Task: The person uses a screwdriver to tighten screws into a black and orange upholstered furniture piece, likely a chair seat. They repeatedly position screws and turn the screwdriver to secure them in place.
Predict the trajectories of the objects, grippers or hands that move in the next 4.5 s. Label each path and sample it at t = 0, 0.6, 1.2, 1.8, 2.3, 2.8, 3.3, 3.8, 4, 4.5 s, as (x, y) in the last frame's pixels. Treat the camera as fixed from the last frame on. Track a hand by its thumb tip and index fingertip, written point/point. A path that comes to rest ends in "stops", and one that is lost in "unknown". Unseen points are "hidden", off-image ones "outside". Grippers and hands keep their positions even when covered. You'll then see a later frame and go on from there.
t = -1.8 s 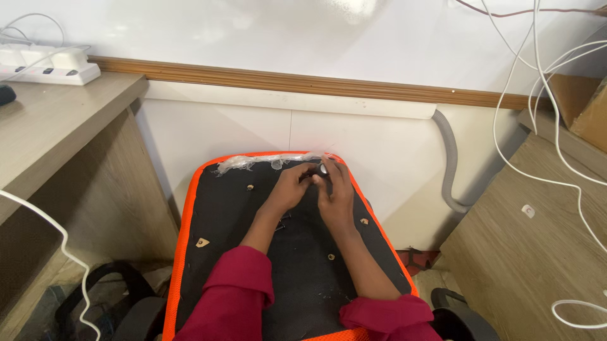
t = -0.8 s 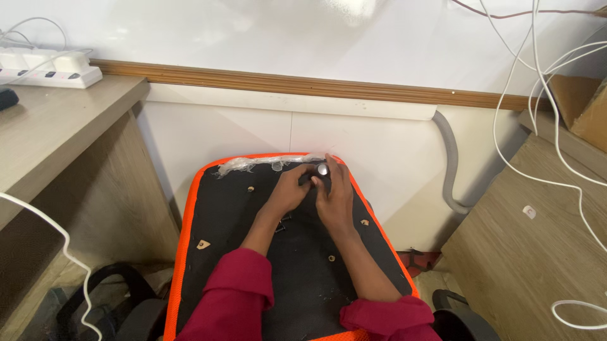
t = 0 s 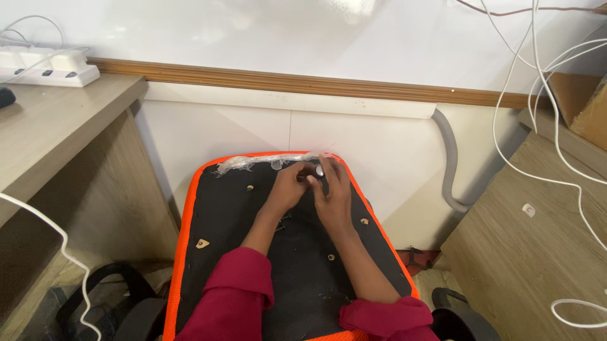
left hand: (312, 178)/(315, 166) (312, 179)/(316, 167) (316, 183)/(321, 169) (316, 182)/(321, 166) (313, 181)/(315, 168) (311, 189)/(314, 180) (305, 197)/(296, 167) (304, 196)/(296, 169) (304, 196)/(297, 169) (303, 196)/(302, 172)
right hand: (312, 178)/(322, 154) (310, 179)/(320, 159) (316, 178)/(329, 156) (317, 176)/(328, 158) (316, 181)/(321, 162) (332, 173)/(342, 156) (328, 175)/(339, 157) (324, 176)/(334, 158) (324, 175)/(334, 157) (319, 173)/(325, 153)

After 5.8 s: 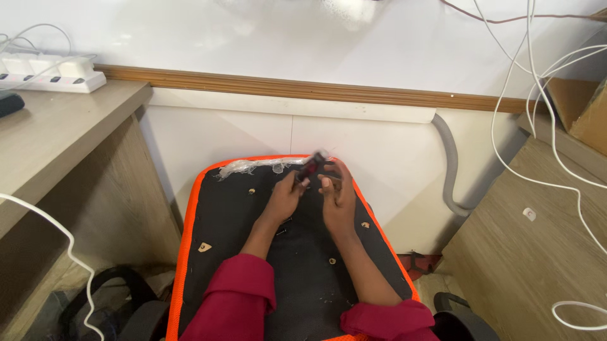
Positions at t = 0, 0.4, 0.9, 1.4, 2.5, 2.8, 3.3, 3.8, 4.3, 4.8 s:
black and red screwdriver: (308, 169) (260, 157) (266, 161) (280, 156) (334, 179) (334, 176) (326, 178) (328, 174) (312, 161) (313, 156)
silver screw: hidden (276, 224) (278, 211) hidden hidden (262, 201) (262, 201) (262, 201) (262, 201) hidden
left hand: (306, 181)/(303, 185) (264, 166)/(261, 170) (268, 169)/(268, 173) (285, 169)/(283, 177) (300, 199)/(298, 192) (300, 201)/(301, 171) (304, 201)/(303, 177) (304, 200)/(304, 177) (303, 198)/(302, 178) (291, 195)/(284, 174)
right hand: (325, 181)/(334, 162) (284, 213)/(302, 184) (281, 212)/(284, 206) (305, 182)/(315, 166) (337, 176)/(358, 158) (337, 175)/(358, 159) (327, 177)/(340, 157) (325, 174)/(344, 154) (313, 154)/(317, 135) (315, 144)/(316, 122)

